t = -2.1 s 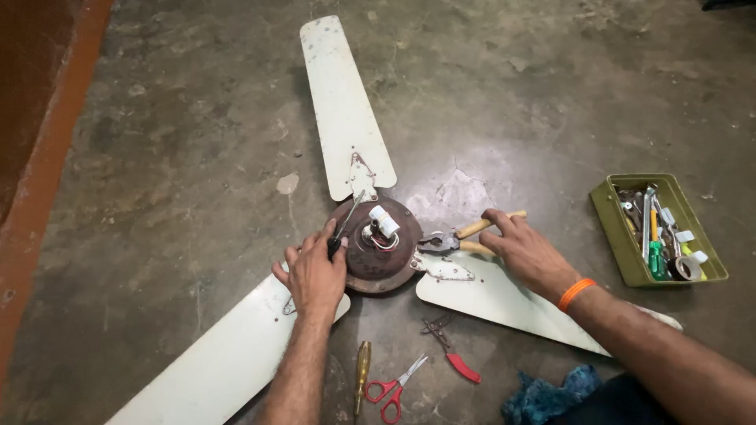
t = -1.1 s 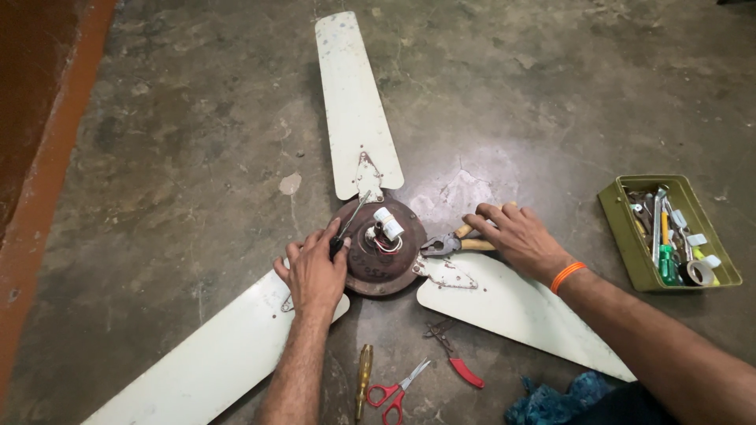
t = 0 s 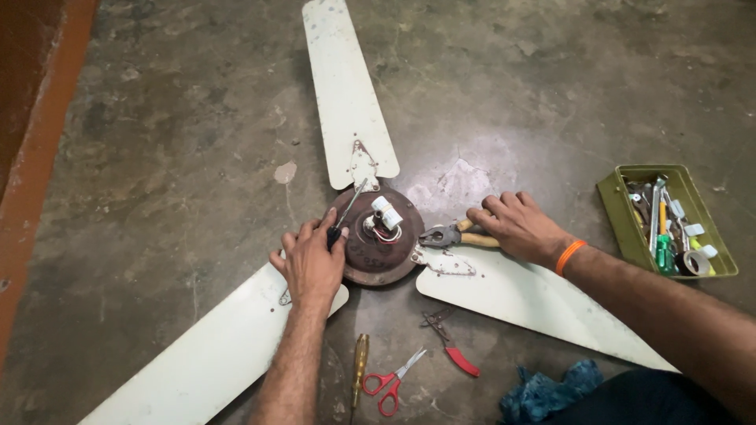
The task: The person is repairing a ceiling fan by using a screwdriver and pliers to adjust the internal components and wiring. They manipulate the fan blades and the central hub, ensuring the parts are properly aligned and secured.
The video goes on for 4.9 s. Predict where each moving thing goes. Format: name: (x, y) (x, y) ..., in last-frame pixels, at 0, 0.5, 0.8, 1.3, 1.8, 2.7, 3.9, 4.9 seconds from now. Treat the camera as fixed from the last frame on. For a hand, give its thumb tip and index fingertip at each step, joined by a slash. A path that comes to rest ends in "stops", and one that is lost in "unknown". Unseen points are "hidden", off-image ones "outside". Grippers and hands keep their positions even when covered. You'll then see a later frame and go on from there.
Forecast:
yellow-handled pliers: (462, 235) (463, 237) (466, 248) (465, 289) (465, 285) (459, 287) (471, 217) (428, 207)
black-handled screwdriver: (341, 221) (340, 220) (340, 220) (343, 218) (344, 220) (343, 220) (331, 209) (396, 218)
left hand: (343, 236)/(333, 213) (344, 234)/(333, 212) (345, 234)/(335, 212) (347, 234)/(336, 209) (349, 233)/(338, 210) (349, 233)/(338, 210) (343, 213)/(334, 207) (394, 217)/(387, 203)
right hand: (489, 230)/(472, 217) (497, 237)/(475, 223) (492, 267)/(489, 251) (483, 304)/(468, 307) (485, 290)/(465, 309) (468, 299)/(449, 306) (476, 235)/(484, 209) (418, 235)/(403, 226)

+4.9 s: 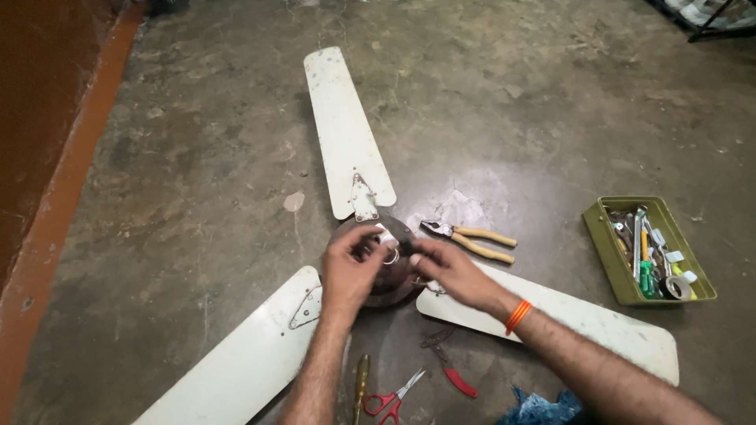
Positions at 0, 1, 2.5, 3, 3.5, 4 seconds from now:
black-handled screwdriver: (393, 246) (446, 229) (424, 252) (425, 256) (427, 256) (435, 256)
left hand: (392, 245)/(385, 232) (397, 300)/(340, 231) (397, 300)/(348, 228) (390, 306)/(353, 225) (385, 300)/(355, 225) (385, 300)/(355, 223)
right hand: (414, 262)/(400, 253) (454, 227)/(456, 228) (446, 252)/(449, 249) (442, 250)/(453, 245) (448, 255)/(454, 256) (444, 259)/(449, 260)

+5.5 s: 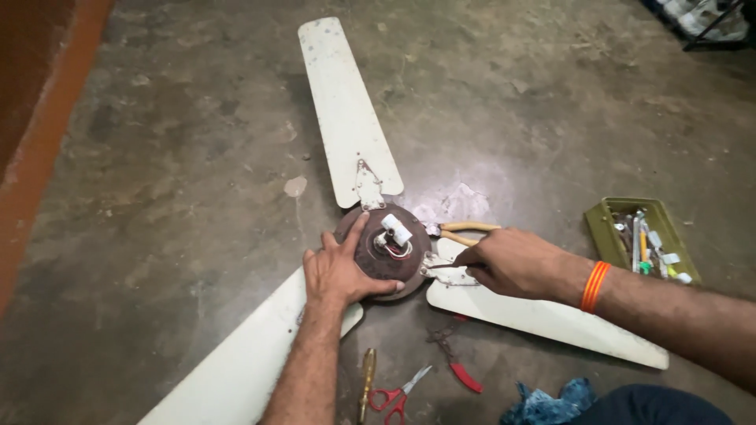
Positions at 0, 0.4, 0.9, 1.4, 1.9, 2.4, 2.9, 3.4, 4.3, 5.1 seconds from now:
black-handled screwdriver: (461, 266) (450, 269) (447, 268) (449, 275) (445, 270) (443, 273) (438, 272) (450, 274) (510, 306) (503, 264)
left hand: (398, 293)/(362, 214) (398, 294)/(362, 215) (398, 294)/(361, 216) (401, 293)/(364, 213) (398, 295)/(361, 213) (397, 293)/(361, 214) (394, 293)/(362, 213) (389, 291)/(355, 211) (393, 289)/(359, 213) (412, 266)/(354, 204)
right hand: (474, 273)/(456, 265) (463, 279)/(450, 272) (461, 276)/(458, 273) (466, 302)/(461, 295) (464, 278)/(460, 277) (468, 283)/(466, 280) (462, 277)/(468, 281) (457, 278)/(457, 271) (495, 313)/(496, 314) (488, 262)/(489, 261)

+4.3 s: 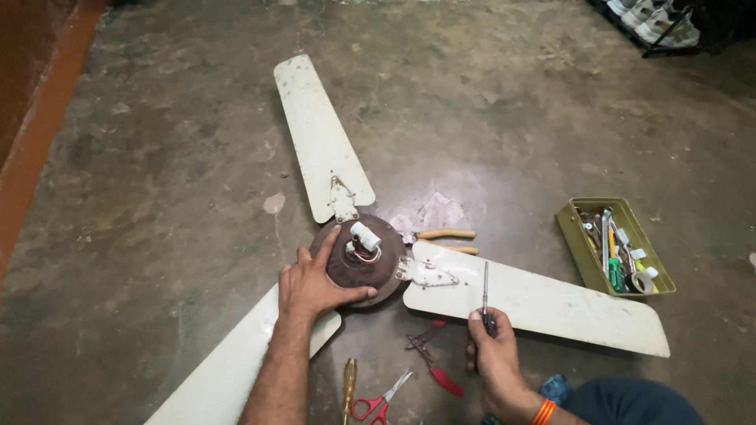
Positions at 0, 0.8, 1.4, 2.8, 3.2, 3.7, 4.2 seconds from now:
three-blade ceiling fan: (358, 260) (362, 248) (361, 237) (365, 207) (365, 209) (366, 204) (381, 165)
black-handled screwdriver: (487, 309) (479, 269) (375, 320) (389, 273) (378, 296) (378, 297) (420, 245)
left hand: (372, 299)/(335, 228) (388, 276)/(331, 219) (388, 262)/(328, 212) (337, 242)/(318, 237) (340, 257)/(308, 237) (339, 262)/(306, 238) (355, 246)/(345, 230)
right hand: (472, 317)/(474, 318) (464, 267)/(466, 266) (347, 335)/(365, 327) (360, 288)/(380, 275) (348, 310)/(367, 301) (354, 312)/(371, 302) (395, 253)/(415, 243)

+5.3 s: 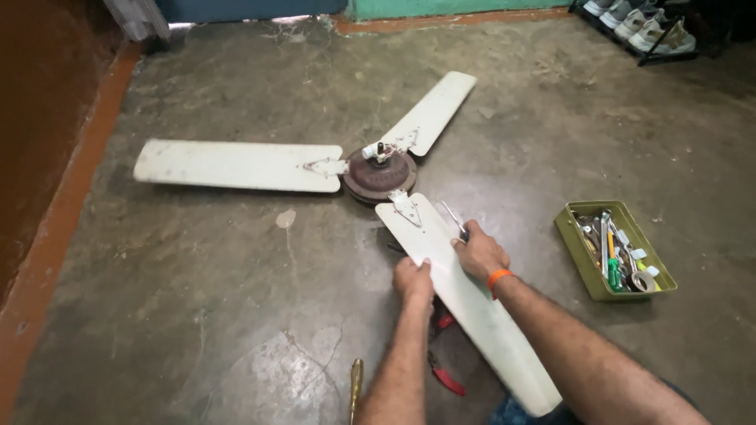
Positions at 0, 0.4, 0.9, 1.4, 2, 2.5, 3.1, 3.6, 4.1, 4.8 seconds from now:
three-blade ceiling fan: (379, 174) (400, 199) (415, 225) (415, 229) (381, 243) (363, 268) (366, 268) (366, 266) (362, 265) (357, 267)
black-handled screwdriver: (461, 228) (498, 253) (475, 236) (468, 234) (434, 242) (420, 258) (431, 241) (434, 229) (426, 246) (430, 255)
left hand: (428, 257)/(424, 258) (489, 297)/(488, 301) (492, 311)/(479, 317) (381, 246)/(361, 206) (345, 279)/(317, 234) (353, 317)/(305, 257) (374, 320)/(323, 255) (381, 317)/(321, 255) (390, 295)/(325, 243) (368, 265)/(352, 229)
right hand: (452, 242)/(464, 230) (498, 264)/(506, 259) (474, 247)/(485, 242) (466, 241)/(471, 229) (437, 253)/(438, 246) (426, 269)/(421, 254) (437, 249)/(437, 243) (442, 240)/(440, 231) (431, 259)/(427, 240) (444, 265)/(431, 249)

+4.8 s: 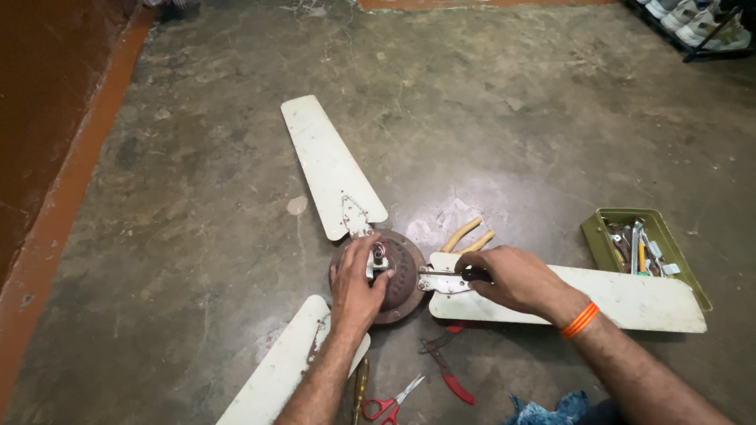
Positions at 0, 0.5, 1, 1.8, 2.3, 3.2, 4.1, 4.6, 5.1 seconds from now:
black-handled screwdriver: (459, 274) (455, 252) (446, 246) (430, 247) (435, 241) (432, 258) (435, 263) (439, 279) (440, 286)
left hand: (390, 275)/(376, 236) (394, 273)/(382, 251) (401, 281)/(381, 250) (402, 280)/(380, 247) (402, 278)/(351, 238) (403, 275)/(355, 243) (404, 277)/(365, 234) (402, 284)/(378, 236) (402, 287)/(382, 239)
right hand: (474, 287)/(461, 267) (458, 258)/(463, 235) (452, 245)/(447, 215) (430, 253)/(424, 235) (433, 242)/(434, 223) (430, 261)/(440, 241) (458, 250)/(461, 245) (469, 272)/(470, 266) (459, 288)/(466, 291)

